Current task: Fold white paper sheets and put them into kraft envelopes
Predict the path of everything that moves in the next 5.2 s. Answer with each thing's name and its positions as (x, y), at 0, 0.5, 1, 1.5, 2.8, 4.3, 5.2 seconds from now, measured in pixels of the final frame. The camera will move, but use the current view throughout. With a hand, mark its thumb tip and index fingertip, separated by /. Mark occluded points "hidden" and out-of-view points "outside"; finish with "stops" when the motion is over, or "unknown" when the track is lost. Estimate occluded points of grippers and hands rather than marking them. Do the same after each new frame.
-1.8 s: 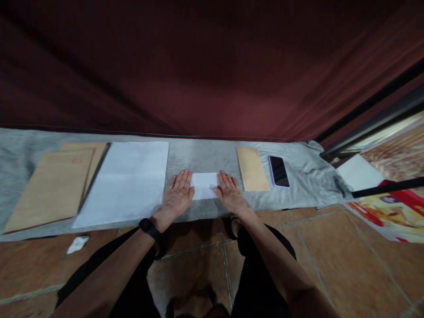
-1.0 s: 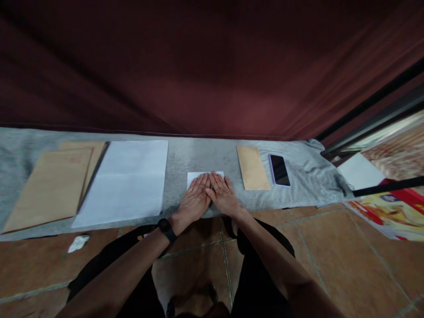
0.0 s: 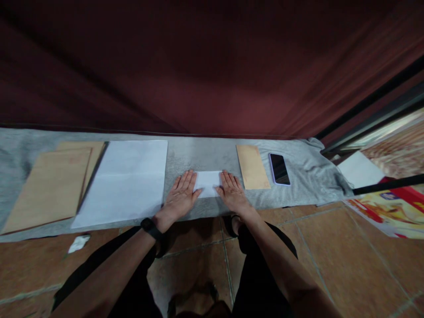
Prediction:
left hand: (200, 191)/(195, 175) (199, 190)/(196, 175) (208, 192)/(208, 176) (212, 191)/(208, 175) (201, 189)/(198, 174) (218, 214)/(219, 198) (205, 194)/(202, 178)
right hand: (217, 189)/(221, 174) (209, 195)/(210, 179) (216, 191)/(215, 177) (216, 192)/(217, 177) (214, 191)/(217, 176) (206, 185)/(201, 176) (214, 189)/(214, 175)

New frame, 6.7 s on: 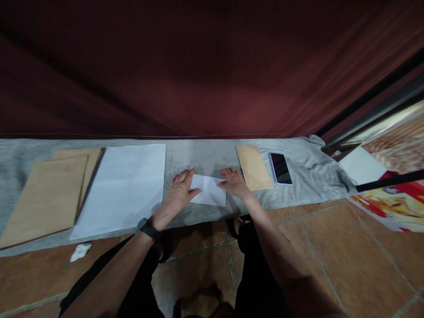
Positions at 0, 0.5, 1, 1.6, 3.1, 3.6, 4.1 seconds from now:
folded white paper: (208, 190) (201, 171) (206, 189) (206, 188) (202, 192) (208, 191) (207, 188)
left hand: (197, 189)/(194, 170) (189, 179)/(194, 174) (199, 204)/(206, 196) (203, 195)/(203, 180) (191, 177)/(188, 179) (195, 190)/(193, 189) (189, 185)/(192, 178)
right hand: (220, 185)/(220, 177) (217, 178)/(210, 177) (227, 196)/(216, 196) (208, 194)/(210, 179) (208, 204)/(205, 187) (215, 189)/(212, 182) (225, 189)/(225, 179)

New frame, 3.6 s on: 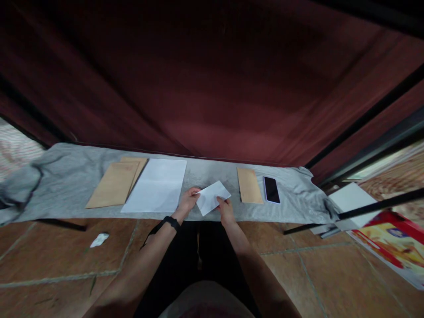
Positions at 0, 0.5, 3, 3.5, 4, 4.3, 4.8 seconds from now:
kraft envelope: (114, 184) (114, 184) hidden (109, 199) (172, 204) (181, 208) (191, 220)
right hand: (217, 196)/(216, 192) (225, 198)/(226, 192) unknown

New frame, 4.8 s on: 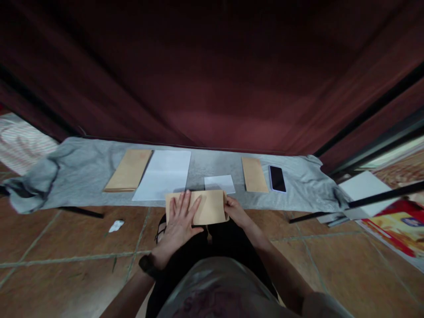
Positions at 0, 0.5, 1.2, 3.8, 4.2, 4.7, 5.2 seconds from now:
kraft envelope: (197, 208) (205, 221) (210, 220) (193, 215) (181, 190) (178, 181) (178, 182)
left hand: (202, 228)/(199, 200) (203, 243)/(205, 209) (205, 236)/(206, 210) (186, 226)/(196, 204) (178, 202)/(178, 178) (173, 192)/(177, 169) (173, 193)/(178, 170)
right hand: (217, 206)/(216, 205) (220, 216)/(217, 215) (235, 209)/(230, 208) unknown

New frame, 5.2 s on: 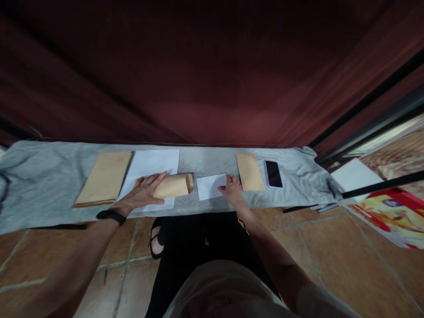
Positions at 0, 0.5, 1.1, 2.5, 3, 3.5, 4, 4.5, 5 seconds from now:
kraft envelope: (167, 186) (169, 187) (160, 190) (169, 187) (168, 187) (178, 188) (188, 191) stops
left hand: (162, 200)/(166, 173) (165, 203)/(170, 176) (188, 205)/(191, 182) (175, 203)/(178, 173) (176, 203)/(179, 174) (184, 205)/(187, 173) (192, 207)/(195, 176) (193, 206)/(198, 177) (194, 207)/(200, 179)
right hand: (221, 187)/(226, 178) (220, 187)/(227, 178) (227, 186)/(227, 187) (221, 185)/(218, 185) (217, 185)/(214, 187) unknown

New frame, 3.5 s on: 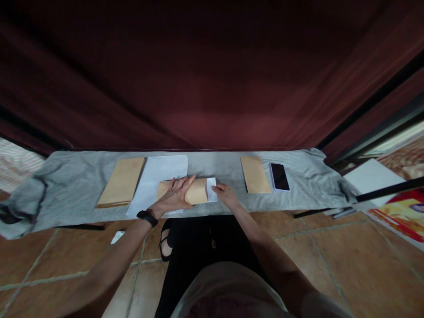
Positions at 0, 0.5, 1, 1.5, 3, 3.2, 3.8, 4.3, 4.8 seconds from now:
kraft envelope: (185, 191) (194, 193) (196, 194) (197, 194) (208, 183) (208, 184) (211, 177) (211, 183) (211, 182)
left hand: (191, 207)/(194, 177) (199, 209)/(201, 179) (200, 208)/(204, 180) (200, 209)/(206, 182) (219, 198)/(215, 200) (220, 199)/(217, 200) (218, 199)/(216, 196) (220, 201)/(215, 197) (220, 201)/(213, 197)

